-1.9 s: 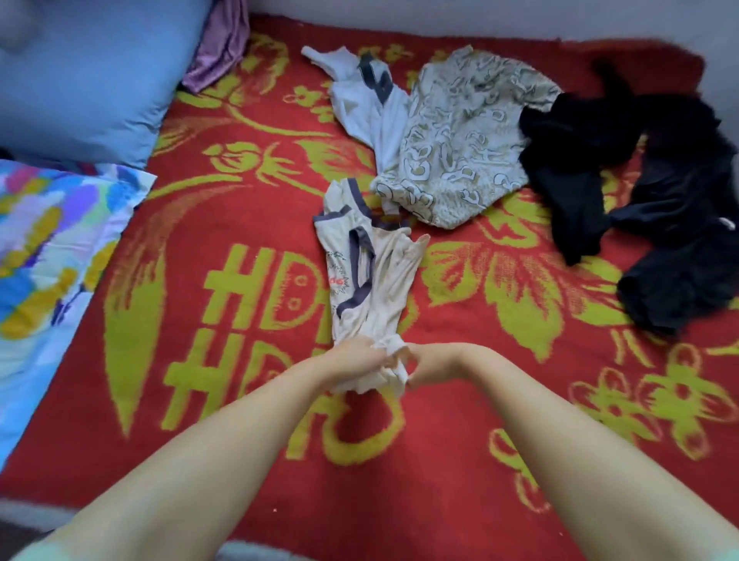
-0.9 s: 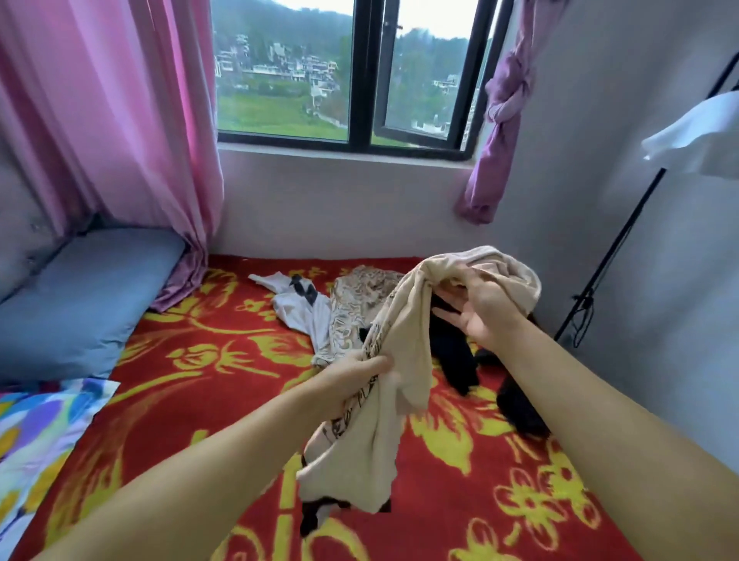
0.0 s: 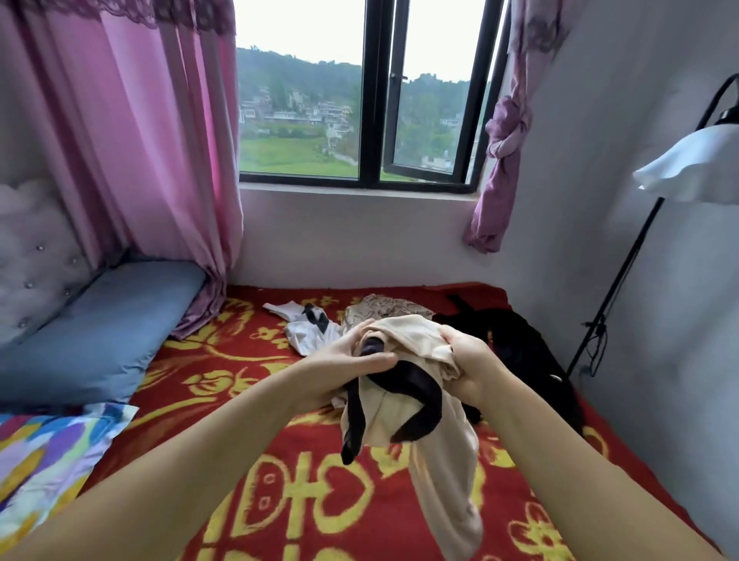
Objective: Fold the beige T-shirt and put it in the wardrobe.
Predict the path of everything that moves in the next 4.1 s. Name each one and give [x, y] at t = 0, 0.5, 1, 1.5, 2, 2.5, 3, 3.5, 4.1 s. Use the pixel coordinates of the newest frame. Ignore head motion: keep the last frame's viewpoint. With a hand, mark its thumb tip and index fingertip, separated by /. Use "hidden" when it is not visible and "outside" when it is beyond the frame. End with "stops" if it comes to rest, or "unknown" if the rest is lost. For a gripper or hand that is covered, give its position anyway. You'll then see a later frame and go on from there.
beige T-shirt with dark trim: [410, 393] [396, 405] [390, 378] [389, 357] [427, 373] [415, 367] [362, 374] [403, 371] [374, 364]
left hand: [400, 361]/[390, 324] [401, 254]/[405, 274] [350, 205]/[351, 214] [316, 210]/[298, 234] [328, 255]/[291, 275] [440, 231]/[436, 217] [367, 209]/[373, 208] [395, 256]/[399, 254] [322, 208]/[321, 208]
right hand: [438, 329]/[413, 336] [400, 316]/[429, 268] [453, 287]/[455, 301] [500, 217]/[509, 238] [519, 188]/[526, 221] [451, 169]/[445, 177] [397, 309]/[387, 293] [391, 339]/[382, 320] [485, 284]/[487, 285]

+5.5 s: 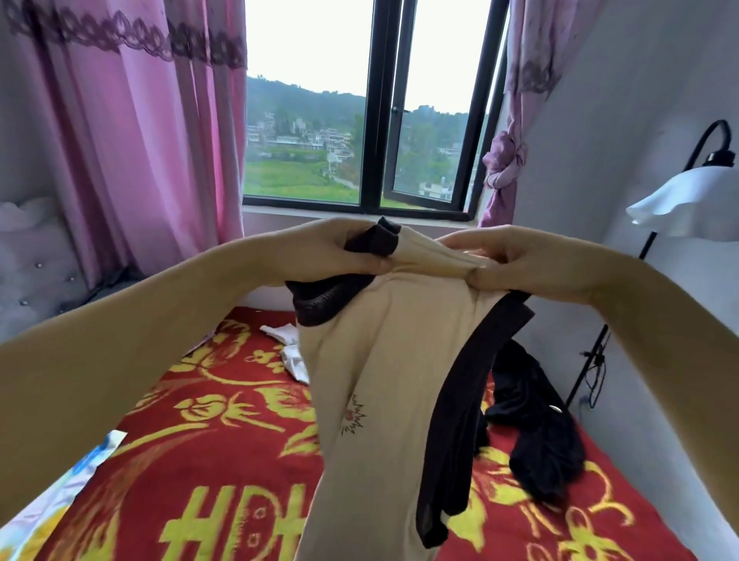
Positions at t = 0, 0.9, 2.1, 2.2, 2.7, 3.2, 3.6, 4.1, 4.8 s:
beige T-shirt with dark trim: [393, 382] [377, 383] outside outside outside outside outside outside outside
left hand: [391, 265]/[396, 262] [359, 391]/[364, 360] outside outside outside outside/[284, 556] outside outside outside/[277, 555]
right hand: [457, 281]/[419, 264] [432, 359]/[415, 362] outside outside outside [373, 550]/[367, 527] outside [369, 546]/[359, 538] [396, 559]/[392, 523]

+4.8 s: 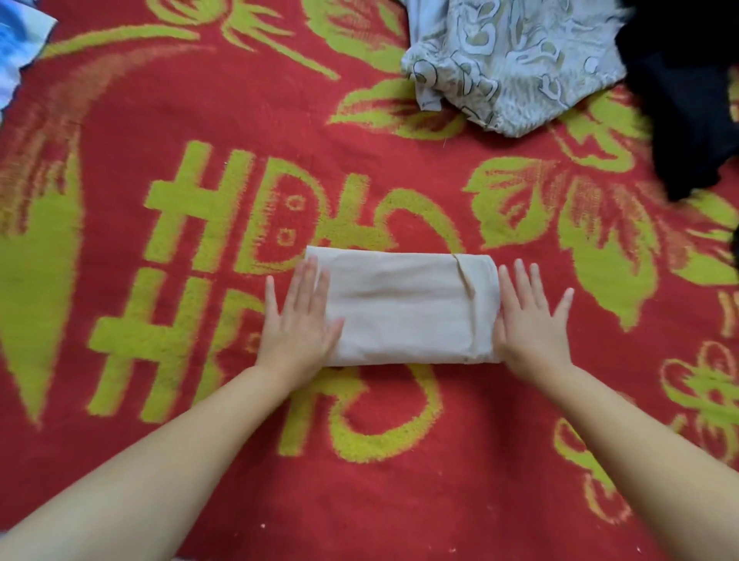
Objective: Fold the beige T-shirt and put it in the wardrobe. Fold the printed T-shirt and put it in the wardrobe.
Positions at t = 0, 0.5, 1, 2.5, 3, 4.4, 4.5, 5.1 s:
beige T-shirt with dark trim: [404, 308] [398, 300] hidden hidden outside hidden hidden hidden
left hand: [340, 316]/[318, 268] [323, 319]/[362, 280] outside unknown
right hand: [498, 313]/[504, 268] [457, 313]/[422, 277] outside unknown

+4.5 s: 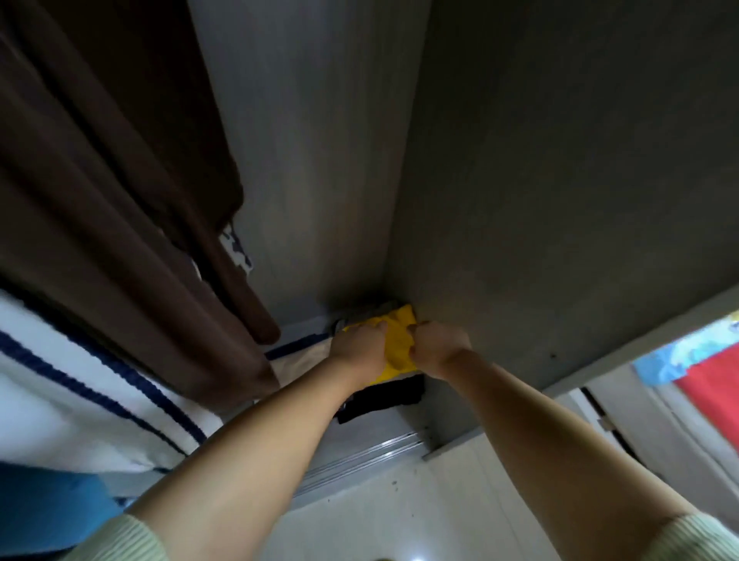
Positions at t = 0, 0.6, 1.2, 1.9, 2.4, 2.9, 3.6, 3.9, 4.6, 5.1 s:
left hand: [378, 345]/[381, 324] [679, 460]/[680, 439] outside outside outside outside outside outside outside unknown
right hand: [413, 342]/[410, 334] outside unknown

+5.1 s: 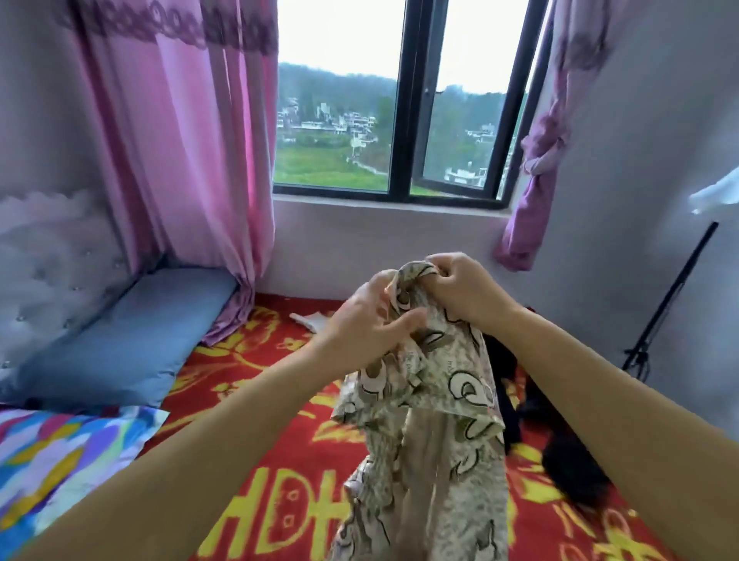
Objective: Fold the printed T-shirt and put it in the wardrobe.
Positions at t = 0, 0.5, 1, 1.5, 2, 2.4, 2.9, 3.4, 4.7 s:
letter-printed T-shirt: [430, 416] [493, 366] [485, 346] [572, 347] [456, 406] [493, 384] [448, 421] [471, 426] [441, 388]
left hand: [421, 311]/[410, 285] [434, 182]/[439, 183] [478, 359]/[473, 329] [526, 382]/[517, 393] [547, 281]/[538, 300] [513, 312]/[517, 316] [510, 303]/[513, 319] [452, 364]/[449, 346] [410, 267]/[423, 271]
right hand: [415, 271]/[415, 291] [494, 271]/[486, 222] [555, 195]/[546, 190] [608, 170]/[597, 180] [502, 326]/[535, 225] [573, 209]/[556, 222] [496, 337]/[508, 352] [541, 308]/[526, 307] [556, 276]/[532, 281]

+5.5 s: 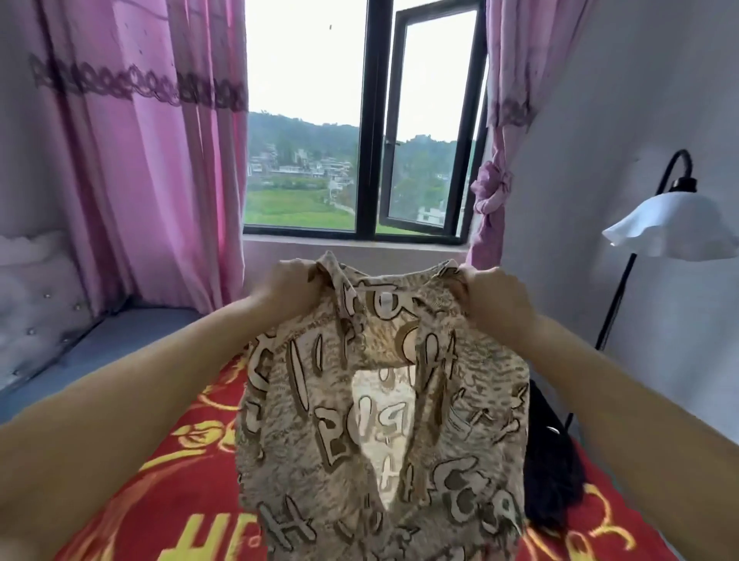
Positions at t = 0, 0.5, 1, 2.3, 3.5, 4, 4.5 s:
letter-printed T-shirt: [387, 416] [390, 412] [390, 411] [357, 356] [356, 322] [365, 551] [357, 536]
left hand: [320, 266]/[315, 281] [392, 288]/[403, 279] [396, 286]/[398, 281] [370, 219]/[364, 217] [294, 278]/[301, 265] outside outside
right hand: [457, 277]/[465, 277] [401, 296]/[397, 268] [416, 353]/[401, 316] [417, 379]/[411, 390] [459, 340]/[450, 345] outside/[455, 552] outside/[336, 557]

